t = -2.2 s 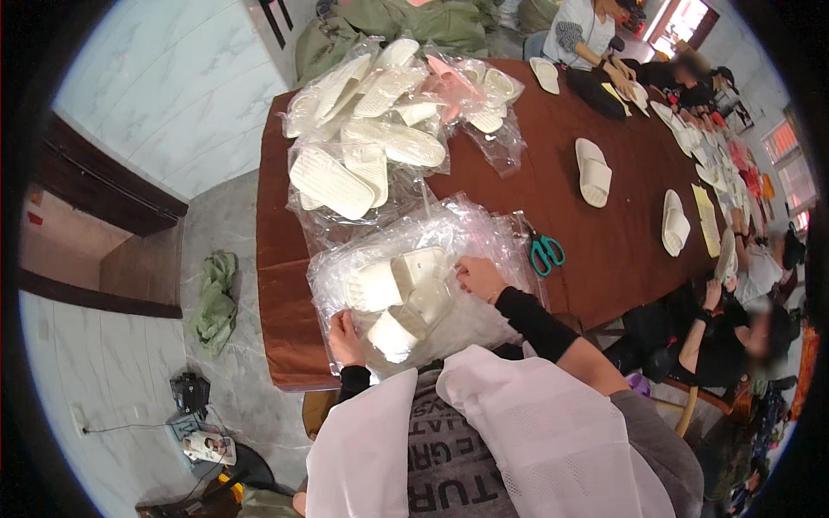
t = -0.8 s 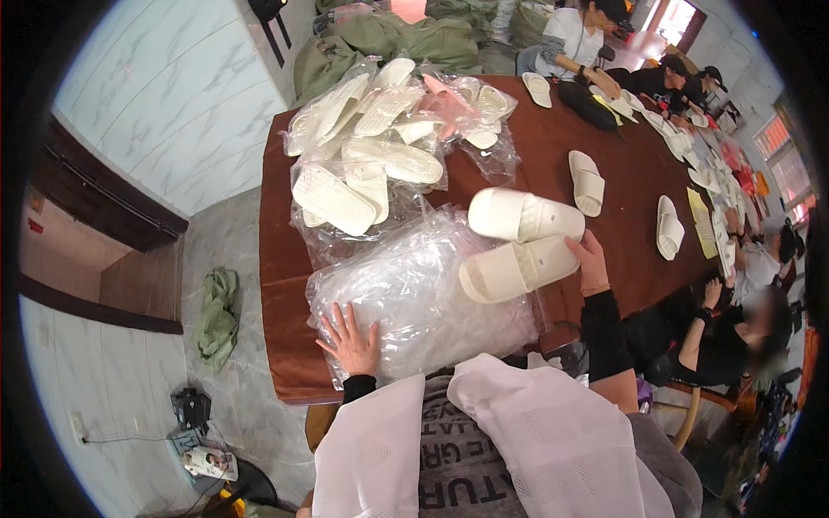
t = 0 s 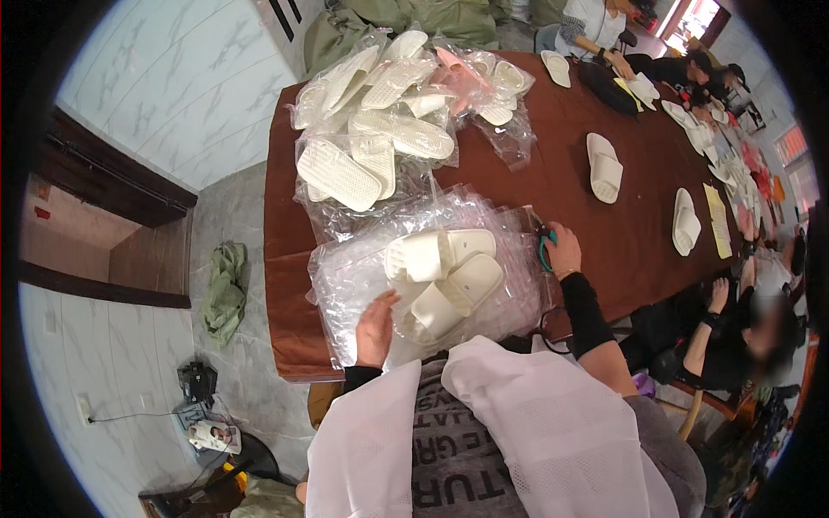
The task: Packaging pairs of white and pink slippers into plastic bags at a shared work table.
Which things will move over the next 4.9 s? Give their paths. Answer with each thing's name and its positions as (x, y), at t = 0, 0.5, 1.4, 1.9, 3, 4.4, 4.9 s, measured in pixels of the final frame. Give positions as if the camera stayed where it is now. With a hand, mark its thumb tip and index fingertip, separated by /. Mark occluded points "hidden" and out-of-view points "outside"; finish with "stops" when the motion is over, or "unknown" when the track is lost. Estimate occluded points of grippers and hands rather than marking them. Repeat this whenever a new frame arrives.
pair of white slippers: (446, 277) (446, 277) (446, 277) (446, 277) (442, 253) (604, 171) (604, 171)
teal-handled scissors: (547, 242) (550, 246) (431, 313) (524, 215) (547, 214) stops
pair of pink slippers: (461, 79) (461, 79) (461, 79) (461, 79) (461, 79) (461, 79) (480, 69)
clear plastic bag: (461, 82) (461, 82) (461, 82) (461, 82) (461, 82) (461, 82) (484, 72)
left hand: (392, 314)/(396, 298) (391, 330)/(390, 325) (389, 317)/(386, 314) (298, 405)/(298, 404) (390, 288)/(380, 267) (401, 298)/(392, 276) (406, 306)/(393, 285)
right hand: (546, 242)/(550, 225) (555, 261)/(565, 237) (443, 320)/(433, 299) (528, 221)/(521, 200) (486, 299)/(489, 279) (565, 134)/(568, 120) (520, 74)/(520, 69)

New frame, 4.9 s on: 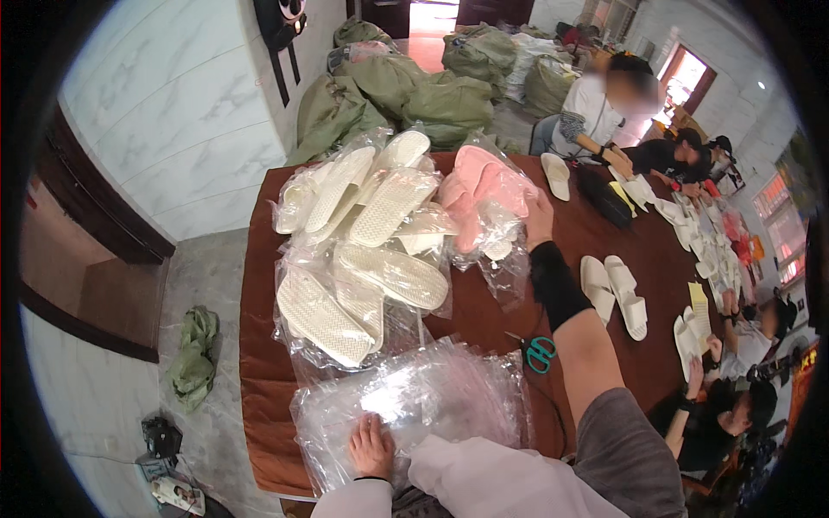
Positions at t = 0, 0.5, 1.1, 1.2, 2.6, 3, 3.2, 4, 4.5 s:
pair of pink slippers: (484, 192) (507, 354) (452, 436) (452, 436) (455, 423) (464, 415) (461, 389) (456, 389) (455, 422)
clear plastic bag: (488, 197) (510, 358) (456, 431) (455, 431) (454, 411) (452, 404) (458, 386) (452, 379) (445, 417)
left hand: (386, 436)/(374, 417) (383, 426)/(373, 407) (377, 429)/(367, 412) (379, 431)/(369, 413) (388, 431)/(377, 413) (385, 430)/(376, 411) (393, 424)/(388, 405) (373, 424)/(371, 406) (345, 431)/(362, 417)
right hand: (525, 197)/(525, 188) (583, 301)/(572, 293) (510, 427)/(516, 406) (504, 430)/(511, 408) (480, 429)/(478, 422) (497, 387)/(487, 379) (469, 360)/(464, 353) (454, 360)/(452, 356) (488, 373)/(484, 359)

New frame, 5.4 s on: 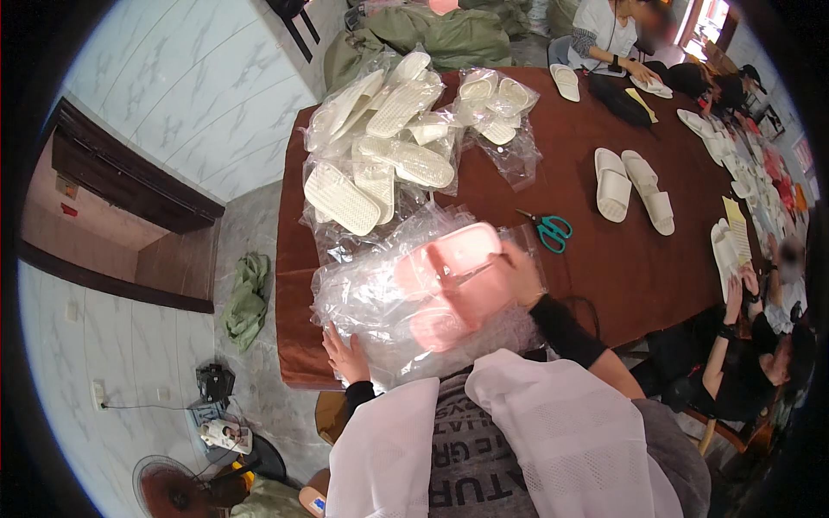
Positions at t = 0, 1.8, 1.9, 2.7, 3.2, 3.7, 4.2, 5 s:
pair of pink slippers: (457, 285) (602, 216) stops
pair of white slippers: (348, 196) (348, 196) (348, 196) (345, 272) (416, 318) stops
clear plastic bag: (358, 212) (358, 212) (358, 212) (400, 252) (444, 308) (440, 304) (438, 305) (435, 313)
right hand: (493, 257)/(495, 252) (369, 281)/(356, 261) (354, 280)/(340, 260) (426, 106)/(400, 123) (529, 262)/(524, 271) (519, 261)/(526, 252) (529, 271)/(518, 274) (462, 325)/(465, 302)

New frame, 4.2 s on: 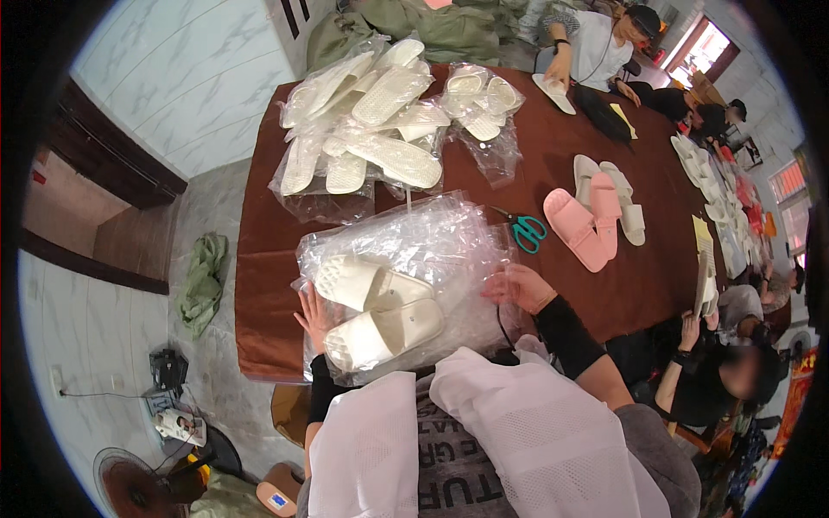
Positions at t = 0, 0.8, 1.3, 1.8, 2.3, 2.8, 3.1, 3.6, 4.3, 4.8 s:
pair of white slippers: (378, 310) (376, 308) (383, 296) (384, 291) (411, 288) (457, 283) (472, 281) (582, 212) (440, 281) (439, 279)
left hand: (341, 305)/(316, 284) (345, 308)/(320, 286) (323, 310)/(310, 290) (322, 308)/(323, 310) (313, 304)/(300, 289) (356, 298)/(343, 274) unknown
right hand: (502, 268)/(491, 270) (429, 319)/(432, 296) (430, 304)/(421, 278) (439, 300)/(437, 283) (461, 287)/(455, 270) (502, 279)/(496, 266) (512, 260)/(514, 253) (625, 227)/(618, 225) (483, 270)/(485, 262) (526, 249)/(527, 236)

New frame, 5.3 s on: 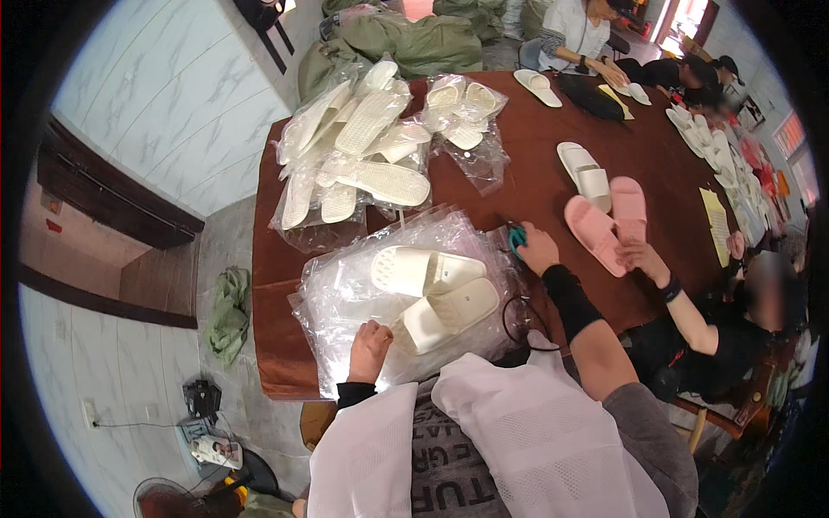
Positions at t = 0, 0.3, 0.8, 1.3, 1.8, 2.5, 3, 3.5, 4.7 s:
teal-handled scissors: (516, 237) (473, 289) (416, 333) (500, 263) (521, 258) stops
pair of white slippers: (435, 294) (435, 294) (435, 294) (435, 294) (433, 293) (436, 276) (422, 286) (612, 171) (665, 194)
pair of white slippers: (381, 180) (381, 180) (381, 180) (381, 180) (381, 180) (381, 180) (381, 180) (381, 180) (349, 204)
clear plastic bag: (383, 184) (383, 184) (383, 184) (383, 184) (383, 184) (383, 184) (383, 184) (383, 184) (329, 175)
left hand: (388, 340)/(387, 336) (370, 333)/(367, 329) (376, 331)/(372, 329) (276, 397)/(273, 397) (354, 330)/(345, 313) (384, 302)/(376, 274) (383, 309)/(380, 281) (403, 308)/(394, 286) (403, 300)/(389, 278)
right hand: (521, 248)/(525, 224) (479, 303)/(474, 266) (428, 344)/(412, 319) (504, 270)/(506, 250) (438, 330)/(438, 320) (479, 318)/(476, 301) (446, 318)/(444, 303) (610, 192)/(614, 183) (293, 69)/(285, 93)

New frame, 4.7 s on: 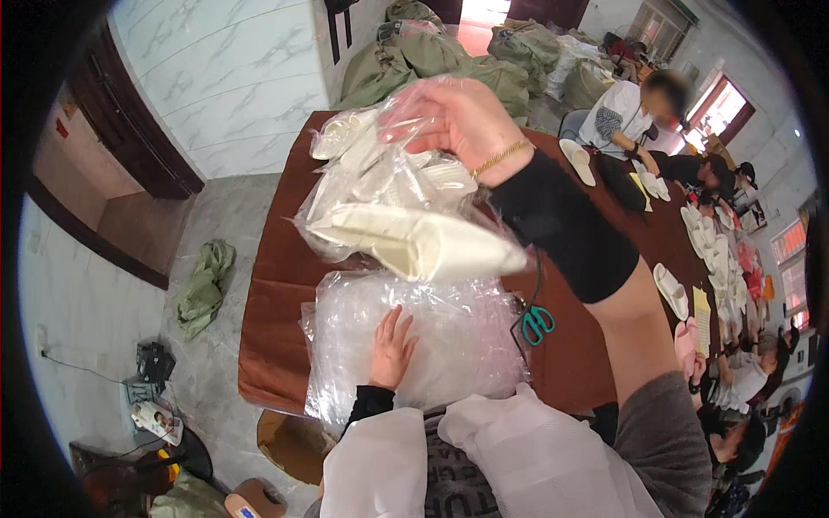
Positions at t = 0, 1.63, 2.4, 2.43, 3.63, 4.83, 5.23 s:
teal-handled scissors: (534, 321) (534, 321) (534, 321) (534, 321) (524, 323) (443, 353) (525, 331)
pair of white slippers: (417, 242) (421, 345) (570, 254) (561, 254) (434, 347) stops
clear plastic bag: (404, 205) (417, 346) (416, 347) (417, 346) (408, 346) stops
left hand: (415, 339)/(407, 314) (351, 359)/(347, 341) (353, 361)/(348, 342) (353, 361)/(347, 342) (385, 364)/(382, 357) (334, 384)/(334, 383) (246, 433)/(245, 431)
right hand: (425, 81)/(402, 101) (473, 321)/(483, 322) (651, 285)/(640, 290) (640, 282)/(629, 286) (525, 337)/(534, 315) (451, 354)/(447, 333) (527, 331)/(531, 315)

